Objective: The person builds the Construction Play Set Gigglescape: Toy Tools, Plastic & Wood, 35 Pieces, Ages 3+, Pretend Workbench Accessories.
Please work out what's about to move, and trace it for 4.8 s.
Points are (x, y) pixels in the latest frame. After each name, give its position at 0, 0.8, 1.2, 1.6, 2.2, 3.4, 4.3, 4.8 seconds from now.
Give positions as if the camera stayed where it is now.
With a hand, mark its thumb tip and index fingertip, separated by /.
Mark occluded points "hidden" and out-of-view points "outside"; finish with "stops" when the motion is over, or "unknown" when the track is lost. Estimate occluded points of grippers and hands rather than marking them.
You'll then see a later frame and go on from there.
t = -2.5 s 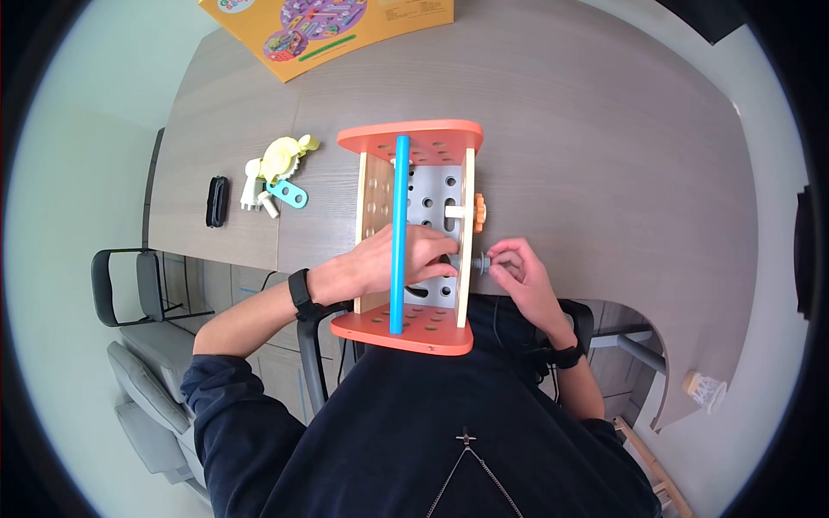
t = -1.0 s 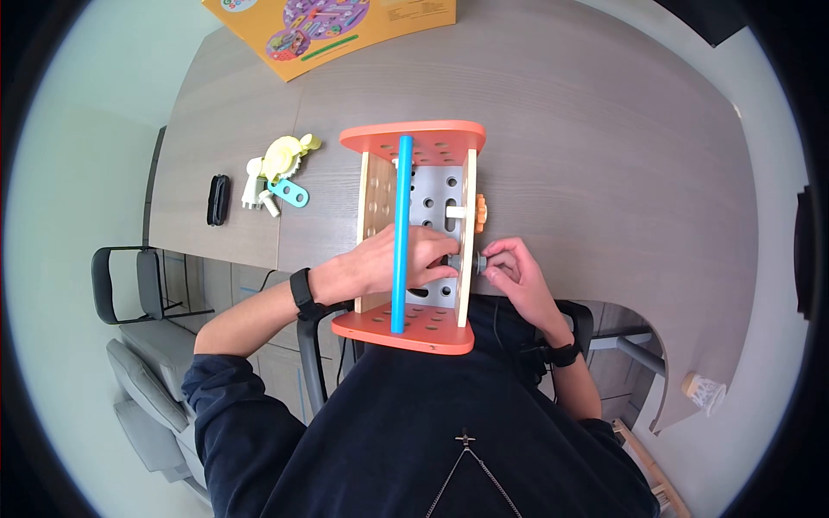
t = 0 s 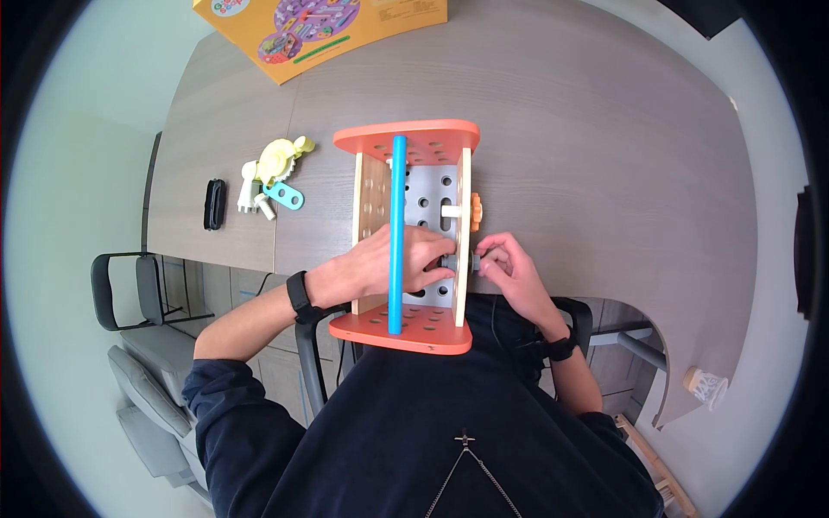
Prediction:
wooden toy toolbox workbench with orange ends: (413, 237) (413, 237) (413, 237) (413, 237) (413, 237) (412, 236) (425, 170) (392, 163)
gray toy bolt: (475, 263) (472, 262) (470, 262) (470, 263) (469, 262) hidden (505, 203) (505, 203)
gray toy nut: (451, 262) (449, 261) (450, 260) (449, 261) (449, 261) (447, 261) (478, 200) hidden
left hand: (448, 275)/(444, 254) (444, 274)/(444, 253) (444, 273)/(444, 253) (443, 273)/(443, 253) (444, 273)/(445, 252) (443, 273)/(445, 251) (315, 206)/(323, 179) (293, 204)/(314, 187)
right hand: (481, 258)/(478, 253) (477, 266)/(475, 261) (474, 266)/(472, 259) (475, 258)/(470, 264) (475, 262)/(473, 262) (467, 259)/(464, 268) (475, 229)/(503, 151) (438, 232)/(393, 199)

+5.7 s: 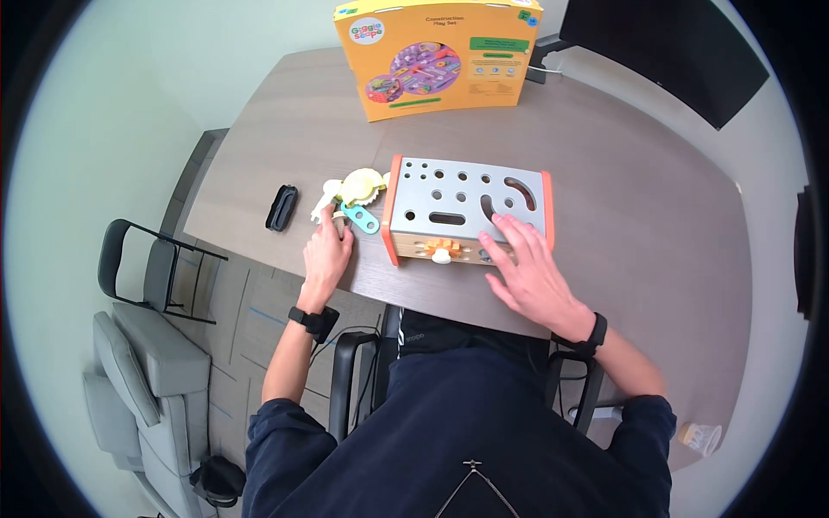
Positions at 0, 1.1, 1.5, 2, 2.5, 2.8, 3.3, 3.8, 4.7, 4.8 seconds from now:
white toy screw: (338, 224) (530, 211) (532, 214) (537, 220) stops
left hand: (344, 227)/(329, 208) (536, 221)/(518, 198) (532, 230)/(521, 204) (513, 231)/(524, 196) (516, 229)/(524, 188) (531, 231)/(534, 183) (535, 237)/(546, 168) (529, 239)/(537, 179) (522, 233)/(530, 184) (519, 235)/(529, 194)
right hand: (497, 272)/(484, 233) (547, 219)/(532, 204) (546, 222)/(534, 208) (551, 222)/(541, 213) (550, 226)/(542, 221) (540, 222)/(541, 207) (539, 221)/(540, 206) (534, 222)/(538, 209) (540, 230)/(537, 216) (534, 226)/(538, 214)

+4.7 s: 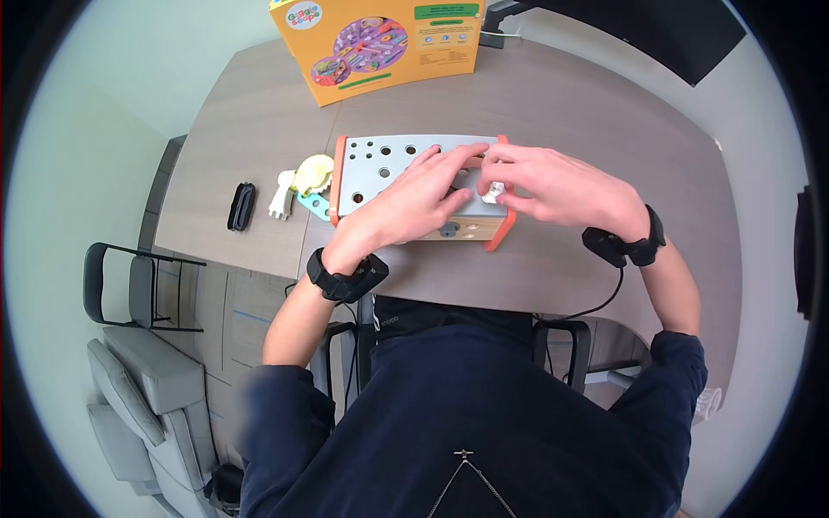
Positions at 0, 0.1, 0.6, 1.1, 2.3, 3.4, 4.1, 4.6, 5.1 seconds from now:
left hand: (478, 203)/(483, 150) (476, 205)/(483, 160) (482, 206)/(483, 168) (477, 202)/(485, 151) (479, 203)/(488, 146) (479, 214)/(487, 148) (482, 212)/(493, 164) (490, 211)/(498, 150) (497, 207)/(503, 155)
right hand: (497, 198)/(493, 183) (490, 194)/(494, 181) (486, 190)/(494, 184) (491, 196)/(493, 181) (491, 191)/(503, 185) (490, 197)/(508, 184) (488, 186)/(516, 193) (497, 182)/(512, 184) (504, 177)/(522, 190)

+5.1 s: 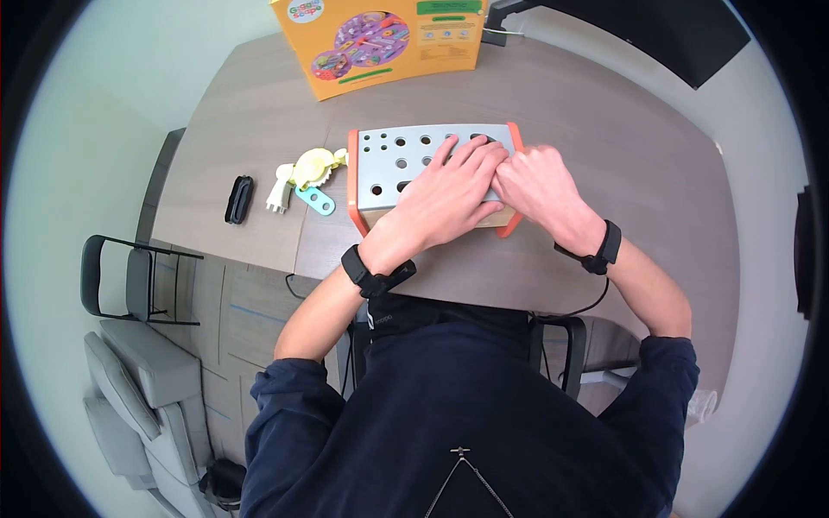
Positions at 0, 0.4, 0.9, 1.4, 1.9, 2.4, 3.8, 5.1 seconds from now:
yellow toy circular saw with white mount: (312, 168) (312, 168) (307, 145) (335, 107) (352, 131) (359, 144) (365, 153) (360, 146)
teal three-hole strip: (316, 199) (316, 199) (316, 199) (316, 199) (316, 199) (316, 199) (313, 202) (381, 194)
left hand: (496, 204)/(503, 152) (305, 153)/(307, 127) (289, 174)/(282, 145) (360, 126)/(349, 85) (377, 134)/(356, 85) (383, 145)/(356, 88) (305, 212)/(306, 192) (361, 206)/(359, 172)
right hand: (503, 174)/(521, 188) (488, 164)/(521, 186) (487, 169)/(529, 186) (422, 103)/(457, 123) (327, 57)/(349, 90) (314, 83)/(332, 129) (328, 99)/(335, 121) (338, 77)/(345, 109)

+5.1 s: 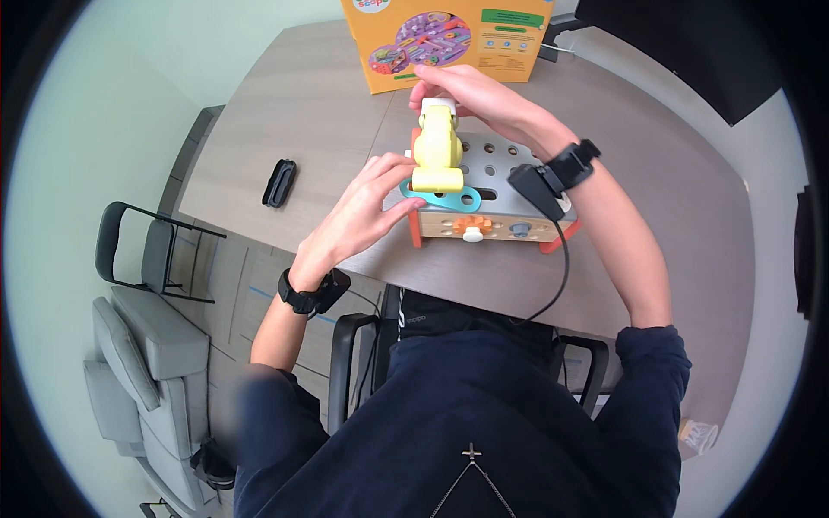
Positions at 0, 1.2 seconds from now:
yellow toy circular saw with white mount: (438, 146) (438, 166)
left hand: (423, 206)/(423, 172) (375, 209)/(368, 162)
right hand: (414, 73)/(414, 106) (436, 119)/(420, 101)

